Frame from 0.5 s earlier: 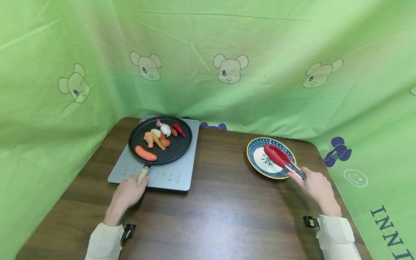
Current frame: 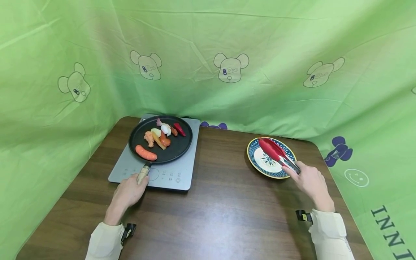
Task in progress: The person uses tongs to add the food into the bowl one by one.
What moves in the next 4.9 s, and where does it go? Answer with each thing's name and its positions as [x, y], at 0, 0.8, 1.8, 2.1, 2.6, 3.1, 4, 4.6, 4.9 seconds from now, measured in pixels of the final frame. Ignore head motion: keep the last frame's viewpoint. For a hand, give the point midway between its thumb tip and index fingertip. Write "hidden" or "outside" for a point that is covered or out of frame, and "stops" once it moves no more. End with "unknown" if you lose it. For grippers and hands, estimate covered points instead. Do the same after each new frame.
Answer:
red-tipped metal tongs: [281, 156] [271, 153] [245, 146] [238, 146] [226, 145] [215, 147] [195, 145] [185, 146] [181, 147]
brown roasted chicken wing: hidden [251, 136] [225, 133] [217, 133] [206, 134] [194, 138] [174, 136] [164, 137] [160, 140]
right hand: [296, 168] [285, 164] [259, 160] [252, 159] [241, 157] [230, 159] [209, 155] [199, 156] [195, 157]

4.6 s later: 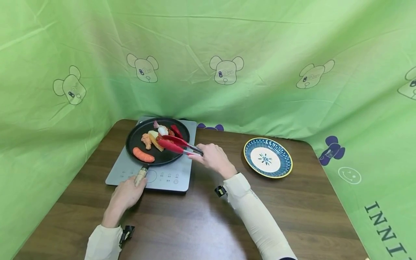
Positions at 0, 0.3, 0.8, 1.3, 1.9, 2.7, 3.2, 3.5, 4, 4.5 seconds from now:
red-tipped metal tongs: [183, 147] [179, 148] [173, 148] [169, 147] [168, 151] [171, 151] [197, 143] [219, 144] [253, 150] [270, 154]
brown roasted chicken wing: [162, 138] [158, 141] [151, 141] [151, 142] [153, 147] [155, 152] stops
right hand: [197, 156] [193, 157] [185, 156] [181, 155] [180, 158] [184, 157] [209, 154] [231, 155] [263, 160] [279, 166]

